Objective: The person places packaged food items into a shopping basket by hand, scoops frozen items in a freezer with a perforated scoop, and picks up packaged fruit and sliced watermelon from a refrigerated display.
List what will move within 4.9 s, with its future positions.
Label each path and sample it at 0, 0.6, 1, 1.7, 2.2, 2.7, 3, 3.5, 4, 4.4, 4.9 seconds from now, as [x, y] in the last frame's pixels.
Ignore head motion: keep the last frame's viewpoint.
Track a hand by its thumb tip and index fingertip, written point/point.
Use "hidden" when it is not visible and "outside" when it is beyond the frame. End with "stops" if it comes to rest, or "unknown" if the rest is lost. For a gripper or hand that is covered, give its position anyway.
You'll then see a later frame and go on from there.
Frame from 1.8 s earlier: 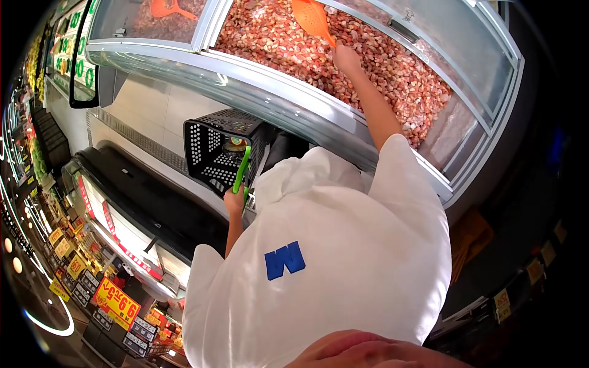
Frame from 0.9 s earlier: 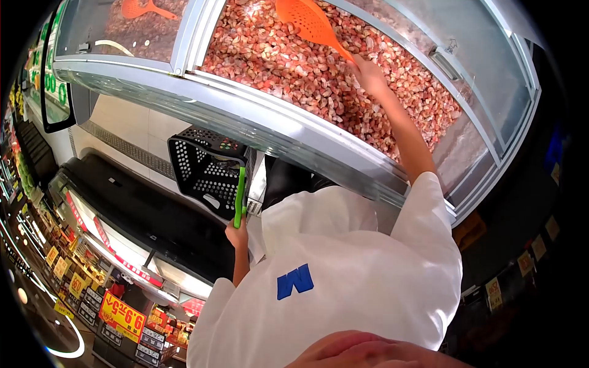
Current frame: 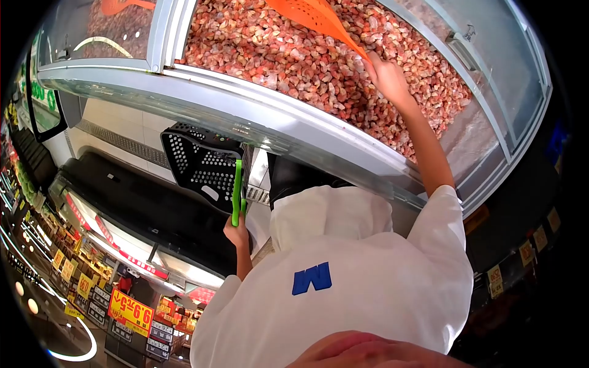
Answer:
orange perforated scoop: [316, 15] [326, 16] [332, 17] [272, 20] [251, 20] [271, 23] [285, 17] [256, 21] [272, 24] [268, 28] [264, 34]
right hand: [366, 62]/[371, 58] [361, 61]/[366, 59] [366, 61]/[371, 61] [325, 58]/[332, 56] [301, 52]/[309, 49] [325, 54]/[332, 54] [334, 54]/[340, 53] [312, 48]/[317, 46] [321, 48]/[326, 49] [338, 60]/[342, 55] [329, 70]/[337, 66]

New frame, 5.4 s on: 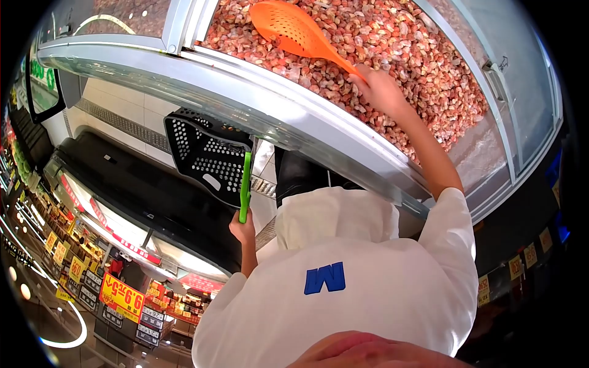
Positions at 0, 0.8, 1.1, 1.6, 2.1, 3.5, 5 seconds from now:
orange perforated scoop: [298, 33] outside outside outside outside outside [400, 33]
black shopping basket with green handles: [210, 155] [205, 156] [198, 154] [191, 148] [197, 147] [213, 161] [225, 165]
right hand: [355, 78]/[362, 78] [329, 32]/[332, 39] outside/[286, 5] outside outside [368, 45]/[376, 48] [424, 91]/[424, 94]

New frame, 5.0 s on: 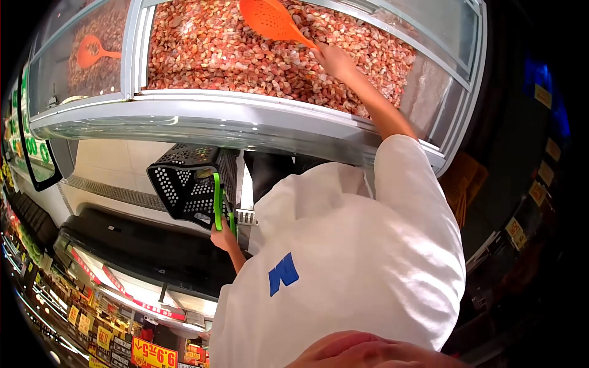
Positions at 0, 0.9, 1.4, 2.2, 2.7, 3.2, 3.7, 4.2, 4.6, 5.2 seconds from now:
orange perforated scoop: [273, 21] [411, 65] [403, 55] [392, 63] [390, 62] [390, 60] [389, 62] [382, 62] stops
black shopping basket with green handles: [194, 183] [204, 187] stops
right hand: [315, 50]/[321, 54] [420, 102]/[423, 106] [411, 88]/[413, 93] [409, 100]/[410, 104] [406, 97]/[408, 100] [406, 97]/[410, 100] [404, 99]/[408, 103] [403, 100]/[407, 104] [398, 103]/[402, 106] [397, 101]/[397, 104]

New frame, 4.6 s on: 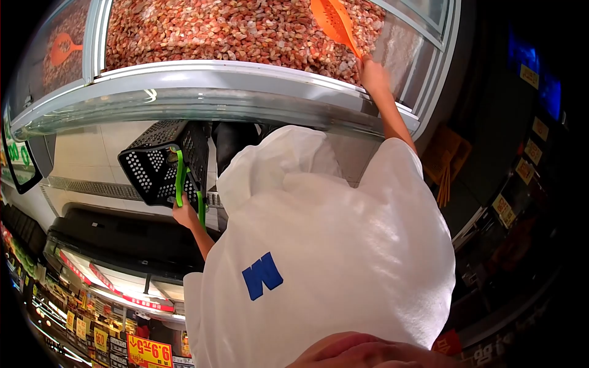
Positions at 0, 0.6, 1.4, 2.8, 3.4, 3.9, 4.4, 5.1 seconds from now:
orange perforated scoop: [335, 22] [339, 24] [339, 17] [314, 7] [320, 1] [331, 8] [323, 1] [320, 2]
right hand: [359, 60]/[365, 64] [359, 60]/[361, 65] [361, 52]/[364, 59] [346, 44]/[353, 47] [350, 39]/[357, 42] [353, 45]/[360, 50] [349, 38]/[357, 42] [346, 37]/[351, 40]

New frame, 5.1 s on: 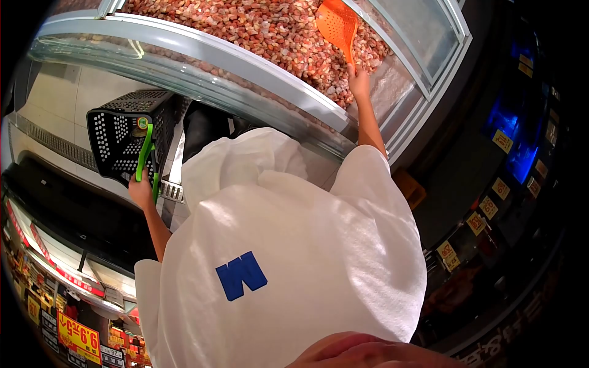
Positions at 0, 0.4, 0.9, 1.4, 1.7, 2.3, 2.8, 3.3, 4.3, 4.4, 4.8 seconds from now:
orange perforated scoop: [339, 27] [329, 21] [277, 0] outside outside outside outside outside [326, 14] [347, 30] [383, 63]
black shopping basket with green handles: [133, 136] [130, 137] [118, 140] [113, 142] [108, 140] [104, 140] [101, 141] [103, 140] [119, 128] [120, 128] [128, 131]
right hand: [349, 65]/[351, 69] [346, 64]/[344, 74] [308, 36]/[310, 48] [246, 2]/[242, 11] outside/[227, 5] outside outside outside [339, 48]/[335, 58] [356, 62]/[350, 69] [378, 85]/[374, 92]

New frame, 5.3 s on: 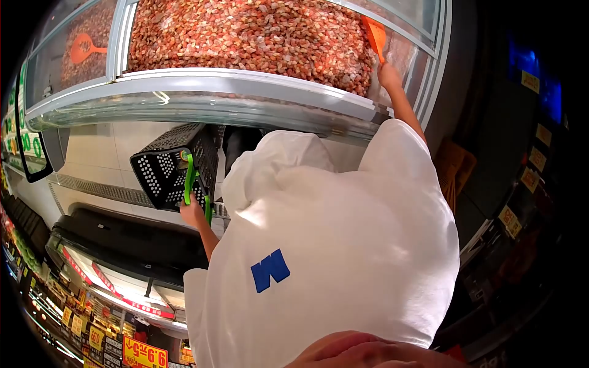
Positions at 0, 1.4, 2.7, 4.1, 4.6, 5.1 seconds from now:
orange perforated scoop: [375, 36] [348, 49] [309, 27] [279, 43] [275, 44] [269, 49]
right hand: [379, 64]/[382, 69] [360, 75]/[362, 83] [328, 54]/[330, 59] [313, 70]/[319, 70] [320, 71]/[322, 67] [313, 69]/[314, 68]

